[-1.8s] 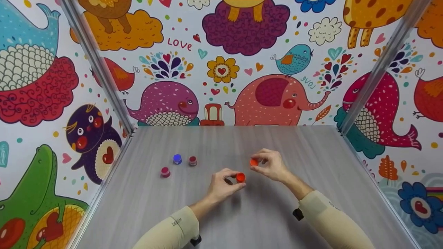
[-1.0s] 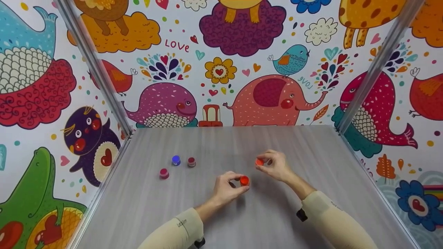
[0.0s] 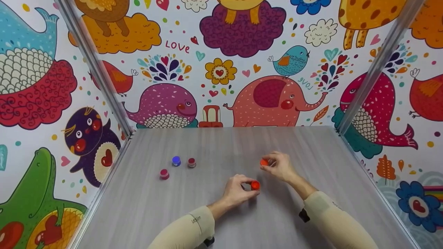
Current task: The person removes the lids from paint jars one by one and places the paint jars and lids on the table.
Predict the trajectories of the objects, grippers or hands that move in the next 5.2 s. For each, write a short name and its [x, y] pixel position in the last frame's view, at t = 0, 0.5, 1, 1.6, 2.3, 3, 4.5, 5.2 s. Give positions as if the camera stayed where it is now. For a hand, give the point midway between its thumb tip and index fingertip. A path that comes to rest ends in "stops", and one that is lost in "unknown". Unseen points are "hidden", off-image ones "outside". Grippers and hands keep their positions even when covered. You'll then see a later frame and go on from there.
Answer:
orange paint jar: [255, 185] [258, 186] [260, 186] [262, 186] [265, 186] stops
left hand: [258, 190] [261, 190] [262, 191] [264, 191] stops
right hand: [261, 166] [263, 166] [267, 165] [267, 166] [267, 168] [266, 170] [269, 171] [269, 165]

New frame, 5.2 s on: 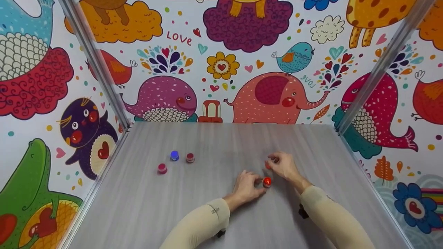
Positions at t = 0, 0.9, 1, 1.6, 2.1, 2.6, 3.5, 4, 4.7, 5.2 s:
left hand: [264, 189] [252, 175] [250, 174] [236, 168] [226, 168] [216, 169] [202, 170] [197, 170] [192, 170] [191, 167]
right hand: [268, 163] [256, 163] [254, 162] [247, 163] [241, 162] [234, 162] [224, 164] [220, 164] [215, 162] [210, 161]

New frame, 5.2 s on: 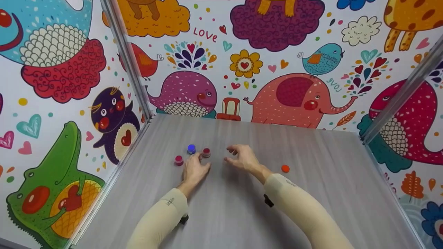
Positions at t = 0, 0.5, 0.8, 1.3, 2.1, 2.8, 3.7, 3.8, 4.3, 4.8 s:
dark red paint jar: [206, 154] [206, 154] [206, 154] [206, 154] [205, 153] [205, 153] [209, 154] [211, 154] [214, 156] [217, 157]
dark red jar lid: [206, 151] [206, 151] [206, 151] [206, 151] [206, 151] [206, 150] [212, 151] [213, 151] [216, 153] [220, 154]
left hand: [206, 162] [207, 162] [207, 159] [206, 157] [206, 157] [206, 158] [212, 158] [213, 159] [217, 160] [221, 161]

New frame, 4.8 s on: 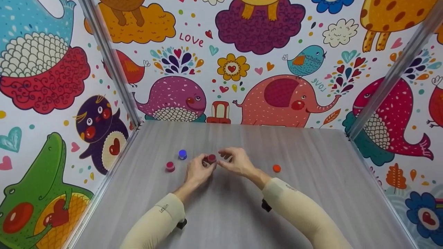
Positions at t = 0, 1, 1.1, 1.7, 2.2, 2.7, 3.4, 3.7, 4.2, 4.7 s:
dark red paint jar: [209, 161] [218, 164] [218, 164] [218, 166] [220, 167] [223, 167] [225, 168] [227, 169] stops
dark red jar lid: [212, 158] [223, 162] [223, 162] [224, 163] [225, 164] [230, 165] [231, 165] [232, 166] stops
left hand: [214, 165] [224, 170] [225, 170] [227, 169] [229, 170] [233, 171] [235, 171] stops
right hand: [218, 161] [219, 166] [220, 166] [221, 167] [222, 167] [225, 169] [230, 167] [232, 169] stops

